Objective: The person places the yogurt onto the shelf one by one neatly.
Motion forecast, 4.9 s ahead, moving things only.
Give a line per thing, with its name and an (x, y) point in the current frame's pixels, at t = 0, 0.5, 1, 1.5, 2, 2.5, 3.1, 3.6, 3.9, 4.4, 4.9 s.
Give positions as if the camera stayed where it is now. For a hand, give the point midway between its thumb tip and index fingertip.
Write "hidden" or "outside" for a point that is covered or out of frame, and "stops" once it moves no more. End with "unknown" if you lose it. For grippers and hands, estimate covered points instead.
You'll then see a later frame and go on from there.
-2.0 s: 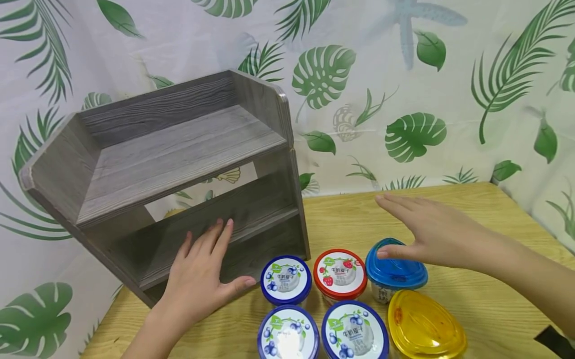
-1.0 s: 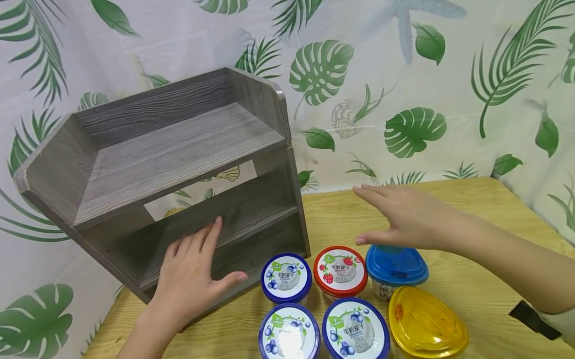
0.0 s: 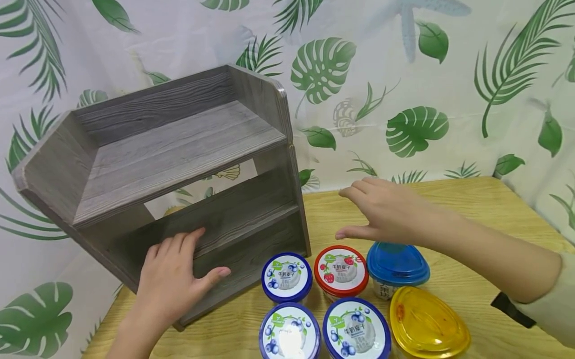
left hand: (232, 243) (231, 246) (225, 247) (215, 248) (207, 251) (201, 257) (190, 257) (182, 261) (174, 265) (156, 269) (143, 272)
right hand: (343, 213) (340, 214) (332, 212) (326, 205) (319, 201) (322, 192) (322, 190) (319, 189) (313, 188) (311, 189) (307, 188)

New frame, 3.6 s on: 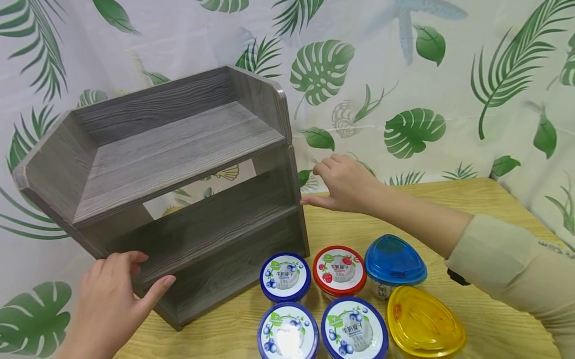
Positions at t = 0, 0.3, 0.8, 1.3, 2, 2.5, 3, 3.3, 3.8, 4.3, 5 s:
left hand: (181, 261) (173, 264) (155, 269) (142, 271) (143, 268) (151, 267) (142, 256) (139, 255) (136, 262) stops
right hand: (317, 189) (312, 189) (310, 189) (305, 189) stops

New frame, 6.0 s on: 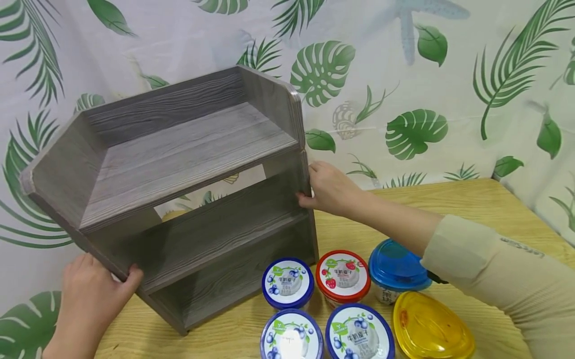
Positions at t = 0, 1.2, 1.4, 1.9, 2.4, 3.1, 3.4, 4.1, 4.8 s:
gray wooden shelf: (199, 188) (215, 186) (218, 185) (225, 184) (233, 181) (243, 179) (248, 178) (257, 174) (268, 171)
left hand: (145, 261) (160, 252) (163, 249) (169, 246) (177, 241) (185, 239) (191, 233) (199, 230) (207, 224)
right hand: (311, 191) (325, 191) (327, 191) (332, 189) (337, 189) (347, 187) (351, 187) (361, 187) (368, 185)

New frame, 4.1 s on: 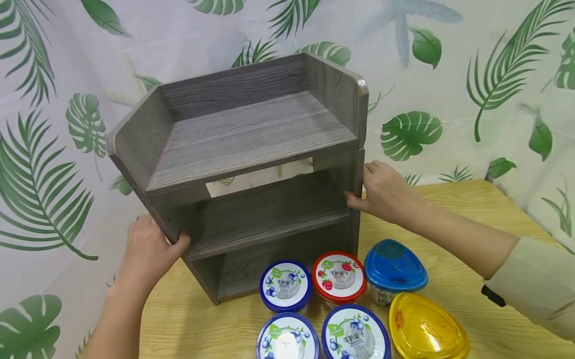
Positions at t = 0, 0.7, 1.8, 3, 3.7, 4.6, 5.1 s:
gray wooden shelf: (252, 175) (263, 172) (279, 167) (295, 165) (304, 162) (313, 159) (318, 159)
left hand: (195, 230) (202, 224) (216, 217) (231, 209) (239, 205) (248, 199) (251, 200)
right hand: (355, 187) (362, 185) (375, 182) (393, 183) (401, 181) (411, 177) (415, 178)

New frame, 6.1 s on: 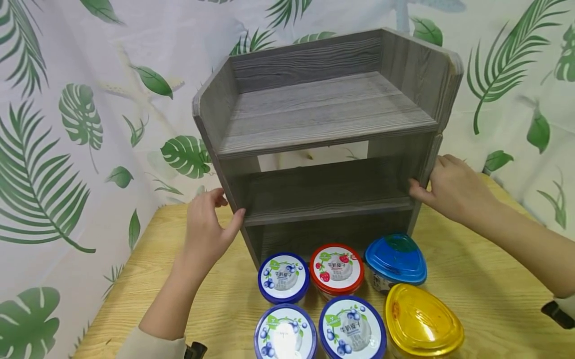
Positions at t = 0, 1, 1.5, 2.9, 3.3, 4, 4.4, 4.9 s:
left hand: (247, 200) (269, 277) (282, 326) (282, 350) (281, 349) (282, 347) (282, 345) (279, 340)

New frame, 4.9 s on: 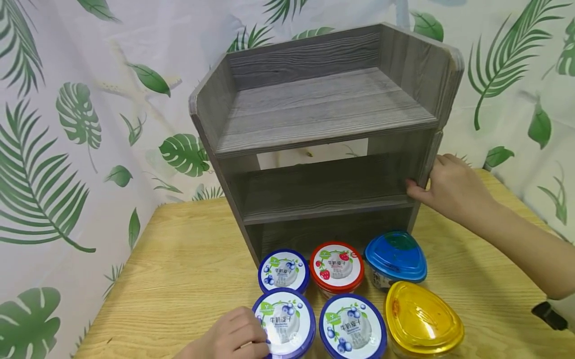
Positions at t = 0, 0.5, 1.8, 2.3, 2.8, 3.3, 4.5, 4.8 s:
blueberry yogurt cup with round blue-rimmed lid: (282, 324) (281, 319) (307, 315) (336, 309) (357, 286) (380, 258) (376, 187) (378, 171)
left hand: (279, 337) (280, 335) (294, 337) (318, 334) (350, 320) (374, 283) (374, 203) (376, 186)

